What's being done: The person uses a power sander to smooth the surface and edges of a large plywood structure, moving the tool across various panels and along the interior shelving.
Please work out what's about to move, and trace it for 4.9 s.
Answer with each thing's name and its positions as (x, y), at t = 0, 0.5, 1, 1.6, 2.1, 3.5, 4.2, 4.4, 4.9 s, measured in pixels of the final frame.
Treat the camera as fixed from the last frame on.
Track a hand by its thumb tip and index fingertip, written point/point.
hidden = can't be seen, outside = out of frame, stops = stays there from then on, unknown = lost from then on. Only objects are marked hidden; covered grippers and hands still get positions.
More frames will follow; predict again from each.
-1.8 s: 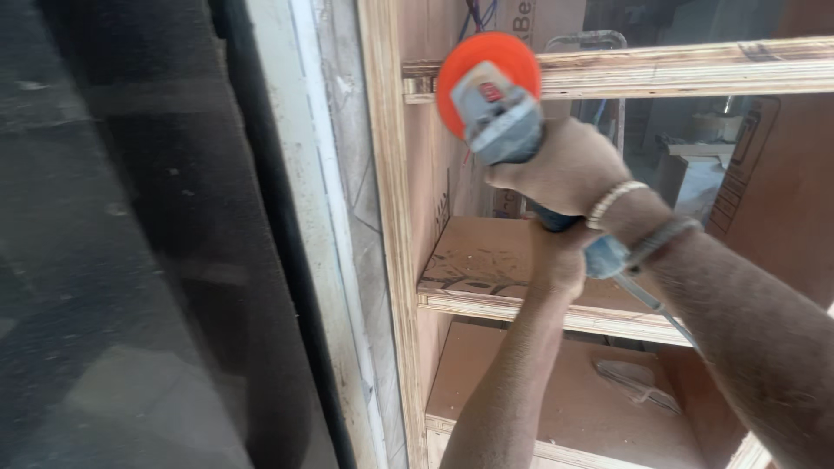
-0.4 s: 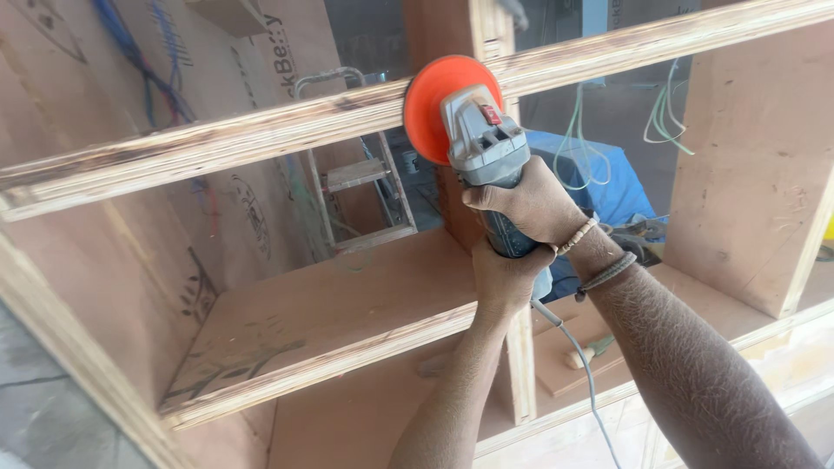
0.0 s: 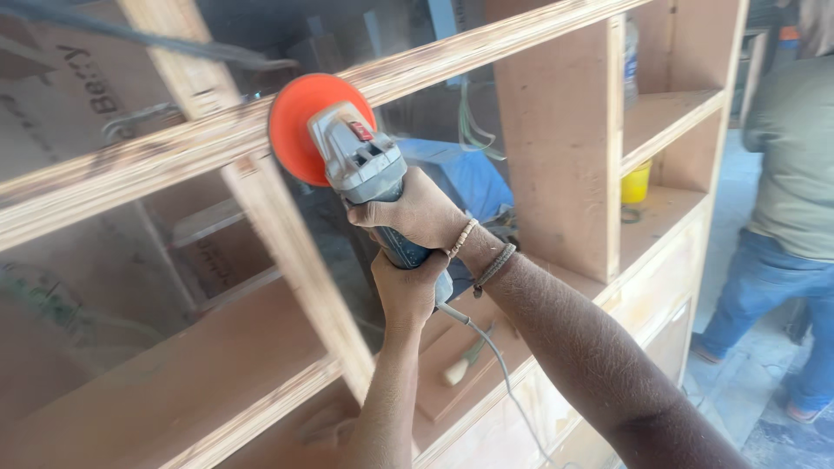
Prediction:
corded power sander with orange disc: (374, 185) (496, 128) (607, 77) (627, 51) (655, 42) (730, 44) (712, 164) (709, 171) (709, 191)
left hand: (446, 248)/(428, 232) (546, 195)/(528, 189) (625, 155)/(609, 148) (655, 119)/(638, 113) (681, 105)/(664, 101) (747, 94)/(729, 92) (725, 203)/(707, 200) (723, 209)/(707, 206) (719, 226)/(701, 222)
right hand: (355, 219)/(357, 188) (483, 146)/(476, 132) (600, 83)/(582, 86) (625, 57)/(611, 54) (655, 47)/(638, 49) (735, 41)/(714, 43) (718, 164)/(696, 162) (713, 172)/(692, 170) (714, 191)/(693, 193)

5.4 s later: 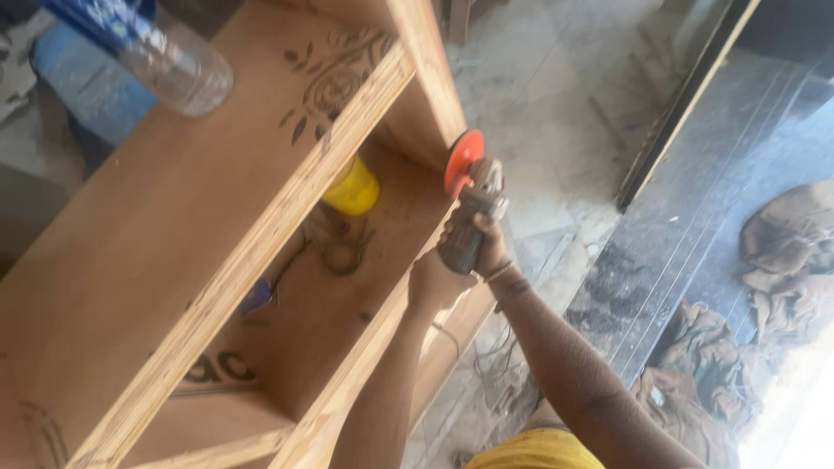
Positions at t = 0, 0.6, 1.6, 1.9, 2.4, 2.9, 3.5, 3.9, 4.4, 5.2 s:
corded power sander with orange disc: (476, 212) (471, 239) (424, 330) (450, 289) (461, 279) (420, 338) (462, 452) outside (721, 331) (535, 143)
left hand: (475, 280)/(455, 262) (464, 306)/(443, 291) (414, 395)/(399, 379) (438, 355)/(421, 342) (456, 341)/(432, 327) (412, 403)/(392, 389) outside (400, 449)/(397, 432) (634, 407)/(623, 373) (591, 194)/(551, 185)
right hand: (477, 218)/(457, 209) (473, 241)/(450, 239) (418, 326)/(413, 325) (445, 287)/(437, 291) (457, 278)/(449, 284) (411, 336)/(412, 333) (453, 449)/(454, 448) outside (740, 333)/(702, 307) (545, 134)/(516, 147)

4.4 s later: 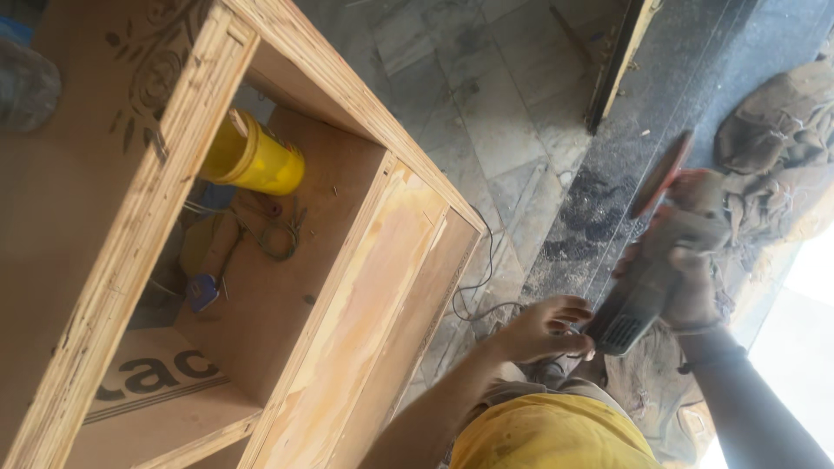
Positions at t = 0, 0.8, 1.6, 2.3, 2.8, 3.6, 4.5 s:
corded power sander with orange disc: (662, 254) (461, 80) (430, 154) (288, 53) (277, 38) hidden hidden
left hand: (579, 339)/(576, 305) (525, 129)/(488, 124) (510, 153)/(491, 170) (405, 69)/(380, 91) (400, 51)/(355, 63) outside outside
right hand: (678, 255)/(646, 231) (467, 69)/(443, 87) (425, 159)/(428, 172) (295, 51)/(286, 72) (277, 43)/(274, 74) unknown

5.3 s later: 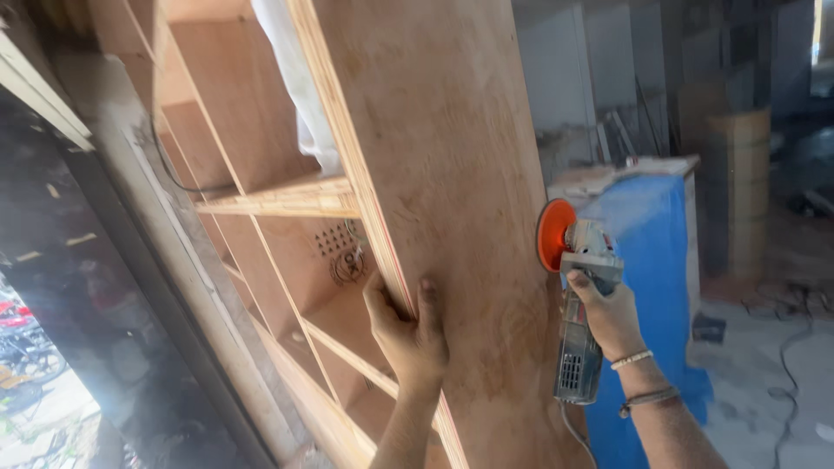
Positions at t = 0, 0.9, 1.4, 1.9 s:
corded power sander with orange disc: (585, 287) outside outside outside
left hand: (424, 280)/(393, 267) outside outside outside
right hand: (571, 276)/(571, 281) outside outside outside

